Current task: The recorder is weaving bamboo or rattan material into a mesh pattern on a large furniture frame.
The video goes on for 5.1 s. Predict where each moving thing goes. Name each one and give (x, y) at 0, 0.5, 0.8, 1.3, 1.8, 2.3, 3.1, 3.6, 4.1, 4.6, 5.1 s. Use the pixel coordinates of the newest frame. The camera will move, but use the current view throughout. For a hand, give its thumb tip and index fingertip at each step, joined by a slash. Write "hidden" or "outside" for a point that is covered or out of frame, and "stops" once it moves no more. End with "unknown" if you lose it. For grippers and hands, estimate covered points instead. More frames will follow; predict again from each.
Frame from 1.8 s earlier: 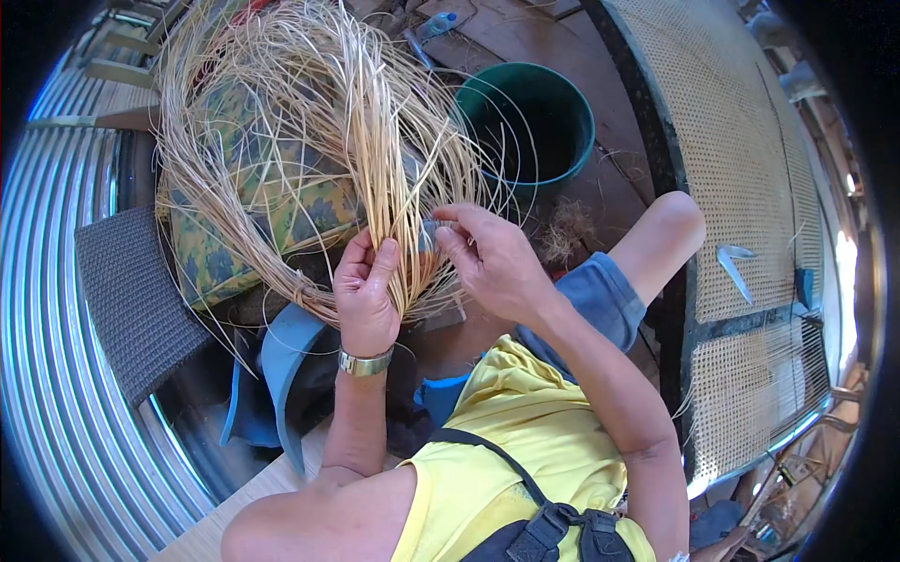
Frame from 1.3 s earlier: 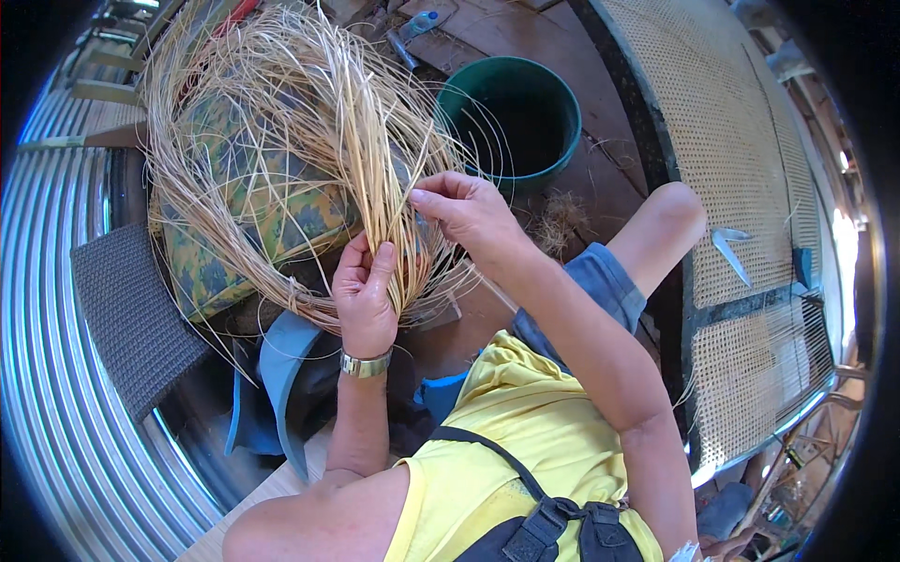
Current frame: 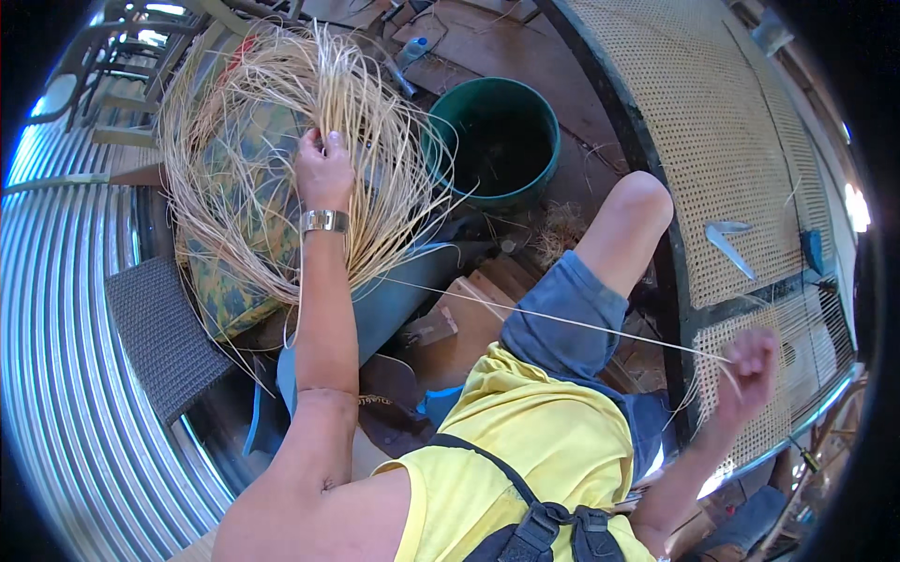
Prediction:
coiled bundle of rattan strips: (300, 166) (324, 149) (308, 155) stops
single long rattan strand: (548, 318) (509, 341) (652, 359) (672, 371) (680, 324) (751, 318) (793, 422) (780, 306) (698, 142) (646, 186) (628, 145)
blue sponge: (813, 251) (813, 251) (813, 251) (813, 251) (813, 251) (813, 251) (807, 247) (722, 238) (685, 240) (690, 233) (685, 204)
left hand: (334, 132)/(321, 131) (321, 116)/(303, 111) (402, 180)/(383, 149) (672, 384)/(691, 360) (606, 200)/(600, 214) (666, 137)/(659, 125) (810, 243)/(804, 228) (703, 207)/(727, 228) (695, 212)/(693, 225) (680, 221)/(694, 242) (689, 168)/(698, 193)
right hand: (772, 355)/(771, 355) (748, 196)/(751, 167) (604, 149)/(601, 106) (678, 394)/(677, 381) (708, 421)/(705, 421) (774, 452)/(771, 449) (768, 472)/(768, 468) (701, 132)/(701, 128) (755, 198)/(747, 203) (691, 240)/(693, 238) (693, 212)/(695, 211)

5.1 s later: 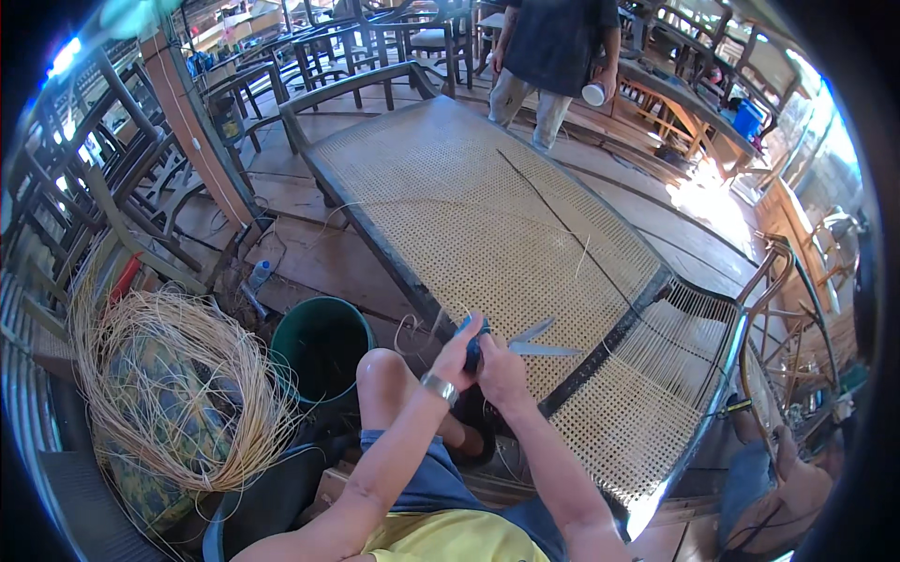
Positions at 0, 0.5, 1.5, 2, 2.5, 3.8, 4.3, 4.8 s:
single long rattan strand: (411, 323) (409, 300) (601, 355) (460, 294) (442, 284) (770, 521) (693, 514) (628, 457)
blue sponge: (472, 343) (337, 253) (338, 266) (435, 289) (286, 271) (297, 237) (505, 265) (496, 265)
left hand: (468, 313)/(483, 327) (312, 247)/(338, 254) (316, 239)/(342, 249) (423, 262)/(437, 271) (264, 251)/(287, 256) (276, 213)/(291, 226) (518, 289)/(504, 242) (595, 430)/(596, 429)
right hand: (481, 345)/(484, 343) (496, 328)/(496, 325) (702, 322)/(707, 317) (490, 312)/(497, 308) (558, 357)/(558, 361) (759, 538)/(756, 539) (692, 545)/(689, 547) (648, 485)/(649, 483)

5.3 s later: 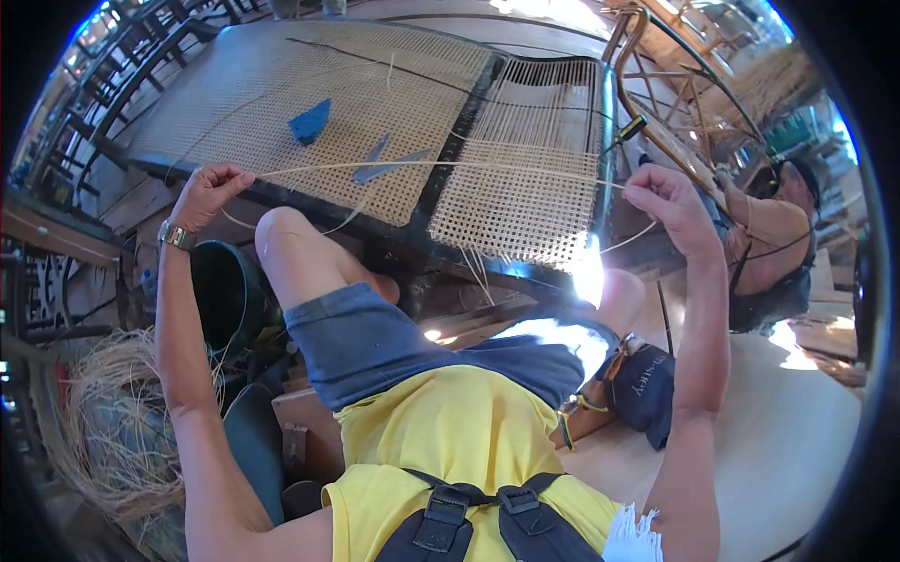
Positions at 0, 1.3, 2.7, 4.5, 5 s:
single long rattan strand: (436, 163) (360, 185) (511, 200) (453, 230) (475, 240)
left hand: (248, 176)/(250, 178) (220, 230)/(217, 239) (431, 182)/(421, 187) (351, 192)/(348, 187) (358, 187)/(354, 179)
right hand: (630, 192)/(631, 195) (559, 155)/(562, 160) (609, 187)/(612, 168) (577, 289)/(576, 290) (647, 325)/(648, 325)

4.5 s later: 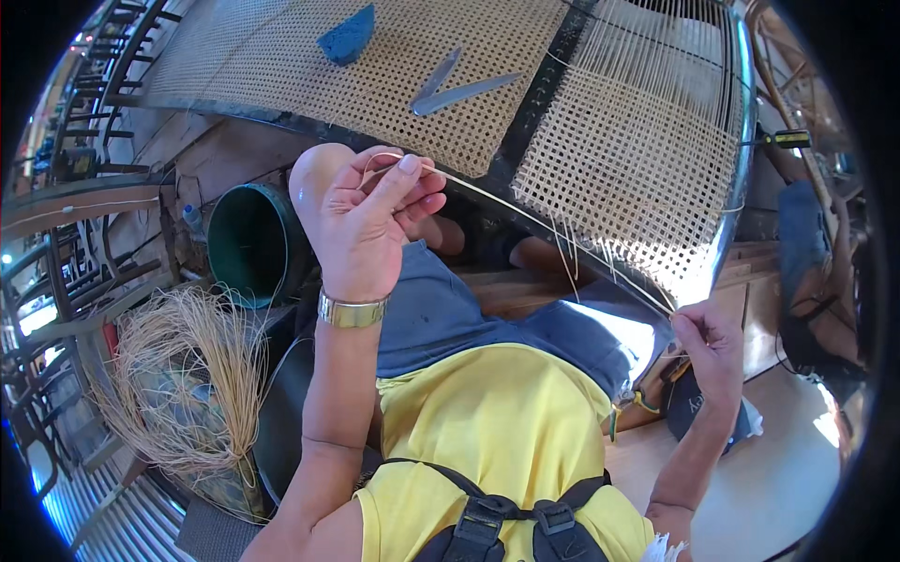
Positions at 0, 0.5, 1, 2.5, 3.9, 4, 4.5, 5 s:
single long rattan strand: (548, 229) (573, 229) (581, 244) (575, 302) (667, 294) (572, 374) (525, 358) (496, 341)
cutting pliers with green and yellow handles: (626, 405) (626, 405) (626, 405) (626, 405) (652, 374) (644, 359) (622, 326) (635, 370)
left hand: (401, 164)/(398, 154) (412, 154)/(406, 141) (557, 222)/(537, 180) (207, 43)/(214, 36) (653, 303)/(648, 298) (639, 297)/(633, 291) (581, 289)/(578, 280) (404, 84)/(408, 69)
right hand: (676, 322)/(675, 322) (726, 356)/(726, 357) (611, 272)/(618, 248) (689, 392)/(689, 391) (638, 384)/(632, 342) (628, 374)/(620, 333) (602, 336)/(600, 312) (674, 354)/(694, 362)

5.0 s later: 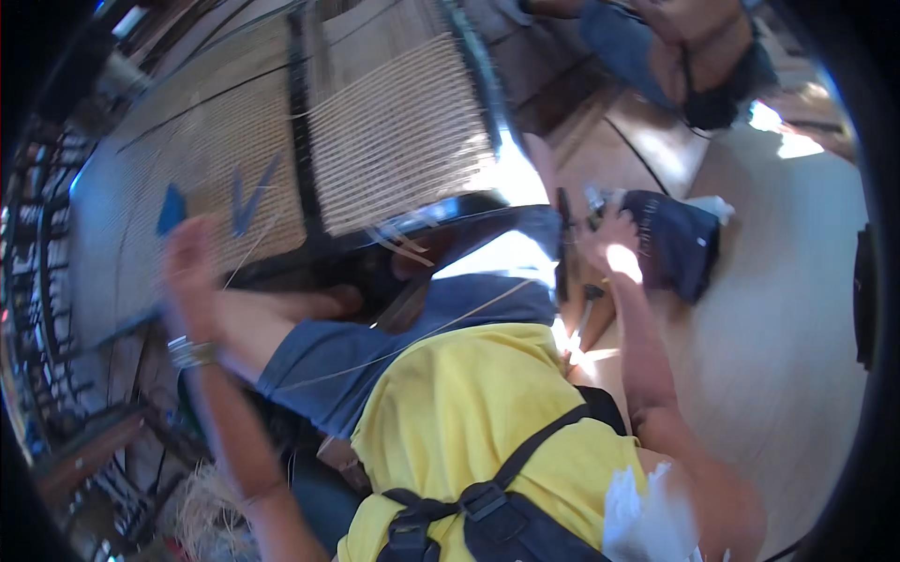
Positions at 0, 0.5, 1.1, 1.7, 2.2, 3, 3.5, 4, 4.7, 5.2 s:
single long rattan strand: (408, 348) (385, 333) (402, 192) (375, 223) (357, 208) (323, 190) (361, 164) (384, 165) (353, 146) (381, 206)
cutting pliers with green and yellow handles: (534, 268) (582, 277) stops
left hand: (201, 239)/(199, 226) (241, 253)/(248, 245) (187, 305)/(191, 306) (326, 232)/(326, 223) (252, 251)/(257, 252) (204, 219)/(205, 219) (197, 227)/(197, 227) (372, 158)/(363, 154) (378, 179)/(389, 169) (231, 344)/(237, 348)
right hand: (577, 225)/(602, 213) (420, 225)/(429, 158) (594, 149)/(584, 136) (414, 190)/(402, 138) (491, 167)/(495, 165) (518, 167)/(523, 170) (651, 115)/(654, 121) (411, 158)/(402, 142) (362, 149)/(364, 153) (555, 58)/(552, 63)

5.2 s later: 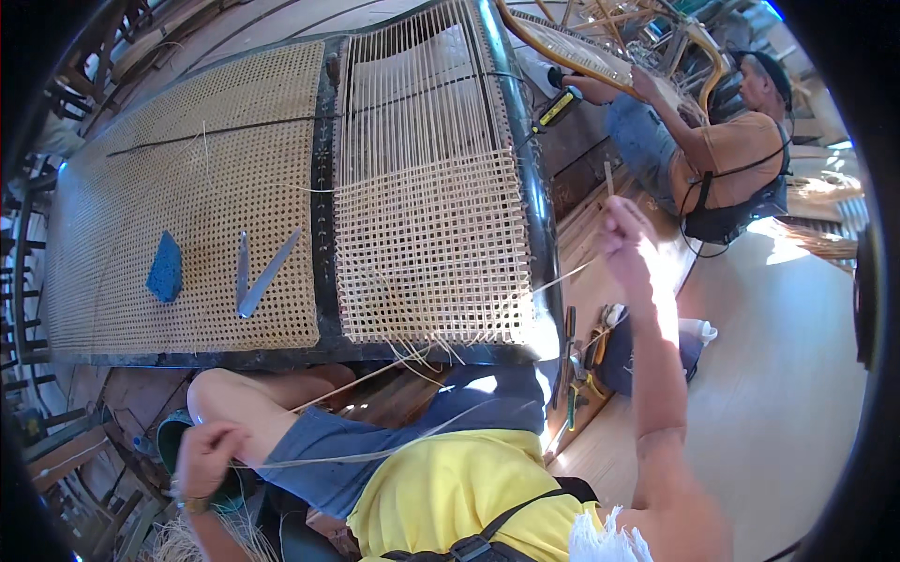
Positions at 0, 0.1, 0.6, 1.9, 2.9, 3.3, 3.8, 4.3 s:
single long rattan strand: (429, 348) (423, 345) (447, 315) (517, 314) (654, 370) (567, 124) (499, 128) (502, 131)
left hand: (241, 434)/(246, 436) (193, 434)/(197, 439) (120, 391)/(116, 399) (115, 359)/(104, 367) (561, 398)/(582, 373) (447, 144)/(448, 153) (483, 137)/(475, 139) (485, 134)/(484, 143)
right hand: (616, 202)/(611, 205) (641, 200)/(638, 204) (690, 229)/(688, 230) (704, 260)/(708, 263) (738, 174)/(740, 175) (575, 138)/(576, 141) (525, 133)/(524, 132) (526, 135)/(533, 132)

